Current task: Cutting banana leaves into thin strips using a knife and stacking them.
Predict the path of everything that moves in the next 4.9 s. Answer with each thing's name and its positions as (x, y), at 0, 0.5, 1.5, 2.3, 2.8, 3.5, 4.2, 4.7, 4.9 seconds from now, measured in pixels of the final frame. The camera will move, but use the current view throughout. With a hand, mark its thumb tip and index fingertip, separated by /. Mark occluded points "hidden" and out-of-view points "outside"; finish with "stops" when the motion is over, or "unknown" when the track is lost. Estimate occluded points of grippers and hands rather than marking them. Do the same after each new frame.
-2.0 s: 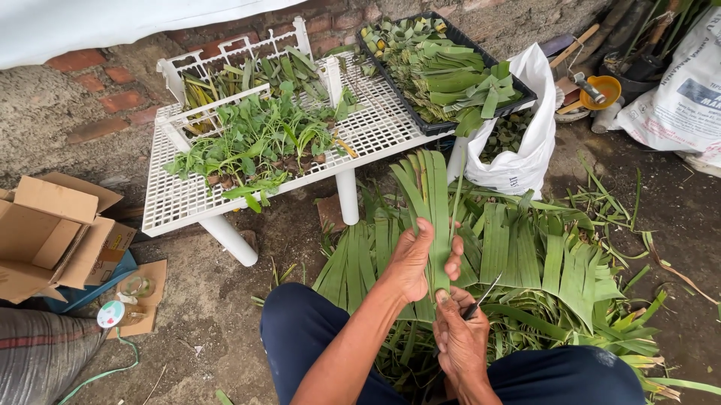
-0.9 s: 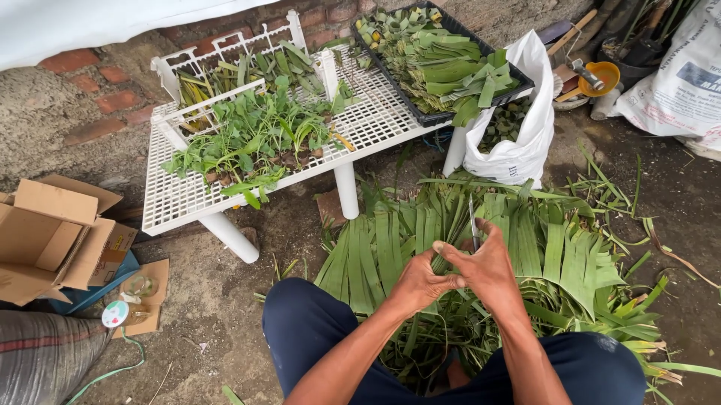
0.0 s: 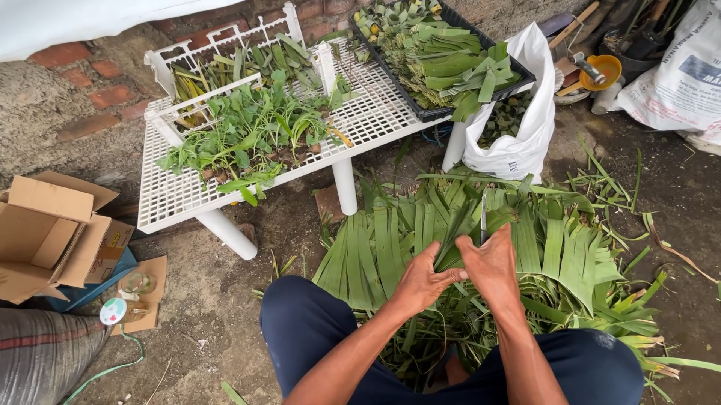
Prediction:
small black-handled knife: (484, 227) (496, 229) (477, 243) (464, 270) (464, 280) (449, 301) (469, 286) (455, 301) (449, 302)
bundle of banana leaf strips: (456, 236) (443, 252) (431, 265) (430, 264) (407, 247) (410, 241) (399, 245) (409, 245) (412, 245)
left hand: (467, 277)/(444, 245) (439, 243)/(453, 262) (437, 261)/(445, 263) (432, 264)/(441, 270) (406, 232)/(416, 238) (411, 232)/(418, 227) (406, 232)/(411, 229) (394, 224)/(407, 228) (401, 223)/(414, 226)
right hand: (466, 239)/(494, 221) (459, 218)/(497, 209) (457, 241)/(481, 228) (468, 258)/(443, 250) (434, 290)/(445, 256) (421, 310)/(434, 283) (444, 291)/(446, 272) (454, 304)/(449, 297) (445, 302)/(450, 295)

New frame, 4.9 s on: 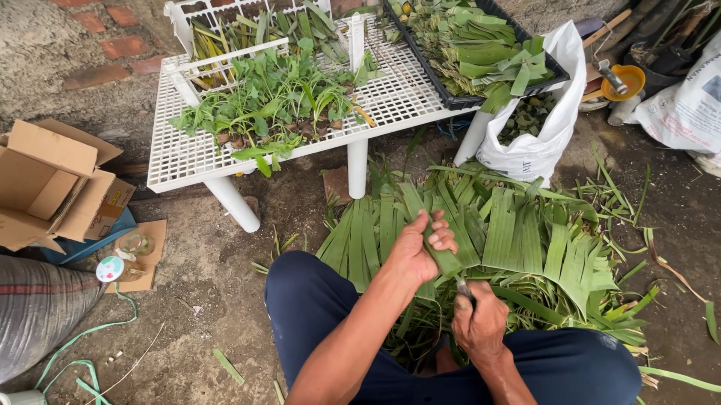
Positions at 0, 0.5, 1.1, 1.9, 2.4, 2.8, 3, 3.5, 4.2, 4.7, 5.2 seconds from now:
small black-handled knife: (464, 290) (462, 285) (496, 283) (488, 277) (487, 277) (481, 277) (484, 278) (483, 277) (457, 268) (469, 275) (481, 297)
bundle of banana leaf strips: (430, 231) (433, 231) (455, 250) (459, 261) (457, 261) (454, 262) (455, 264) (455, 263) (437, 288) (439, 290) (441, 309)
left hand: (421, 207)/(435, 212) (425, 207)/(439, 212) (456, 257)/(460, 270) (457, 260)/(462, 282) (445, 235)/(461, 273) (437, 223)/(464, 274) (448, 242)/(463, 277) (457, 265)/(460, 276) (461, 266)/(453, 281) (464, 283)/(456, 297) (468, 310)/(454, 320)
right hand: (460, 290)/(466, 284) (460, 288)/(463, 284) (499, 268)/(471, 257) (493, 271)/(482, 269) (487, 267)/(471, 259) (483, 264)/(468, 252) (484, 264)/(470, 254) (486, 264)/(474, 258) (470, 279)/(448, 253) (477, 292)/(471, 257) (490, 313)/(480, 311)

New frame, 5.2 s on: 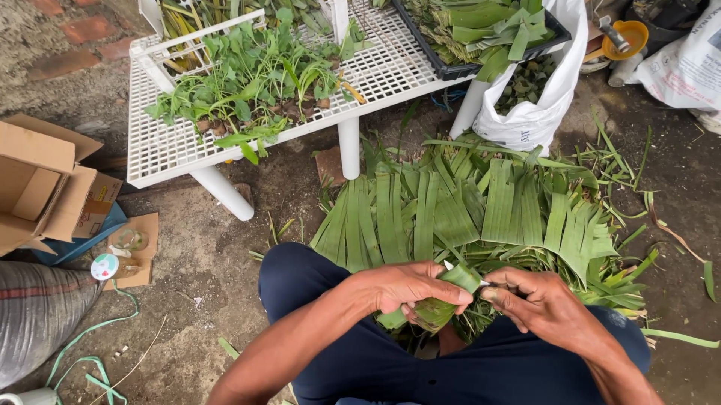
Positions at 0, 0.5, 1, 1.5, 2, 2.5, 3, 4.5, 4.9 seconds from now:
small black-handled knife: (480, 283) (476, 293) (564, 235) (550, 205) (519, 193) (501, 181) (513, 176) (524, 170) (530, 183)
bundle of banana leaf strips: (439, 298) (439, 310) (450, 290) (454, 180) (464, 136) (464, 114) (493, 120) (471, 7) (458, 16)
left hand: (467, 299)/(453, 309) (466, 318)/(456, 324) (453, 309)/(423, 291) (465, 165)/(482, 160) (466, 114)/(481, 104) (467, 103)/(475, 87) (494, 122)/(506, 104) (453, 25)/(453, 7) (383, 111)/(383, 109)
right hand: (489, 299)/(479, 298) (483, 308)/(471, 303) (566, 248)/(554, 242) (559, 193)/(547, 191) (507, 179)/(501, 177) (515, 160)/(495, 161) (501, 160)/(501, 157) (529, 171)/(532, 160) (527, 197)/(537, 184)

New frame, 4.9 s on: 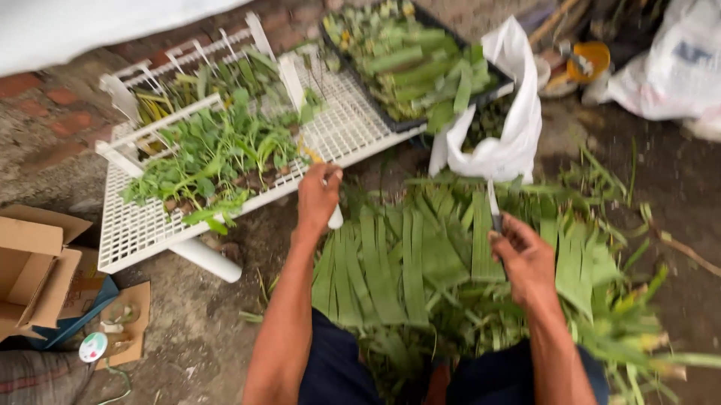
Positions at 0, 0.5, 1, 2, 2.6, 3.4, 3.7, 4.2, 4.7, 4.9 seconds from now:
small black-handled knife: (497, 222) (505, 277) (467, 310) (344, 129) stops
split banana leaf section: (366, 270) (366, 270) (366, 270) (366, 270) (387, 283) (401, 284) (401, 292) (409, 305) (381, 300) (383, 302)
left hand: (337, 173)/(338, 171) (337, 204)/(344, 200) (334, 205)/(337, 200) (320, 204)/(321, 201) (368, 241)/(372, 249) (407, 303)/(405, 294) (407, 316)/(399, 309) (417, 341)/(411, 336) (404, 321)/(397, 316) (404, 321)/(397, 320)
right hand: (495, 238)/(503, 223) (497, 286)/(504, 276) (462, 316)/(471, 313) (414, 222)/(420, 217) (428, 314)/(430, 313) (436, 323)/(433, 316) (433, 319)/(434, 315) (454, 309)/(454, 294) (420, 325)/(420, 316) (423, 322)/(423, 316)

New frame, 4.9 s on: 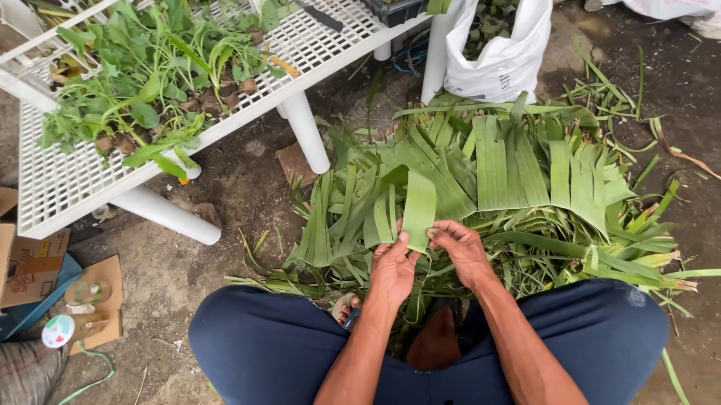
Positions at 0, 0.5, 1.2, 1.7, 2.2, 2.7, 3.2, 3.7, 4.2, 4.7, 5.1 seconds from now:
split banana leaf section: (381, 219) (386, 218) (391, 217) (397, 218) (394, 218) (378, 225) (377, 223) (379, 219) stops
single banana leaf strip: hidden hidden hidden hidden hidden (447, 203) (427, 224) (433, 229) (487, 215) (466, 205) (491, 191)
left hand: (406, 236)/(398, 236) (420, 240)/(411, 229) (421, 243)/(411, 228) (418, 242)/(409, 227) (419, 242)/(413, 230) (402, 243)/(397, 243) (402, 244)/(400, 249) (401, 246)/(403, 253) (394, 253)/(396, 258) (404, 256)/(404, 259) (407, 255)/(406, 257)
right hand: (429, 233)/(428, 227) (436, 236)/(435, 229) (436, 236)/(435, 234) (439, 235)/(439, 237) (434, 228)/(435, 219) (601, 156)/(600, 163) (424, 236)/(428, 235) (426, 237)/(431, 238) (457, 218)/(461, 218) (446, 211)/(450, 205) (460, 206)/(465, 197)

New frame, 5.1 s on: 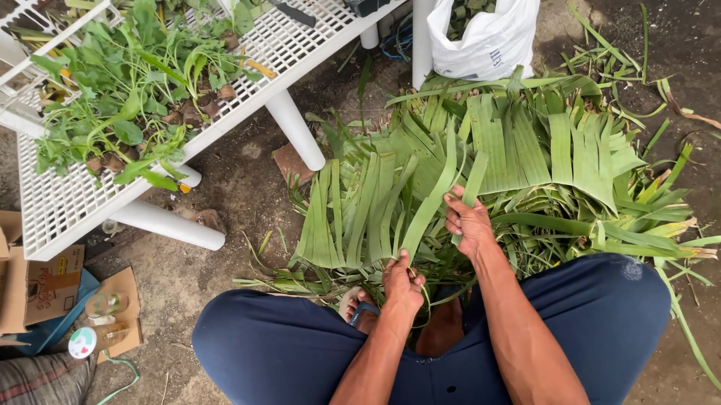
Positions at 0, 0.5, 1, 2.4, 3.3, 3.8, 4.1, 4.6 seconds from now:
single banana leaf strip: (477, 178) (481, 180) (461, 186) (442, 198) (440, 199) (440, 199) (500, 164) (498, 188)
left hand: (402, 249)/(402, 251) (403, 249)/(403, 248) (403, 243)/(403, 242) (407, 240)/(405, 240) stops
right hand: (446, 196)/(451, 186) (446, 198)/(453, 190) (428, 215)/(434, 210) (419, 240)/(423, 234) (420, 242)/(420, 235) (418, 238)/(421, 235) (504, 158)/(503, 159) (450, 206)/(455, 210)

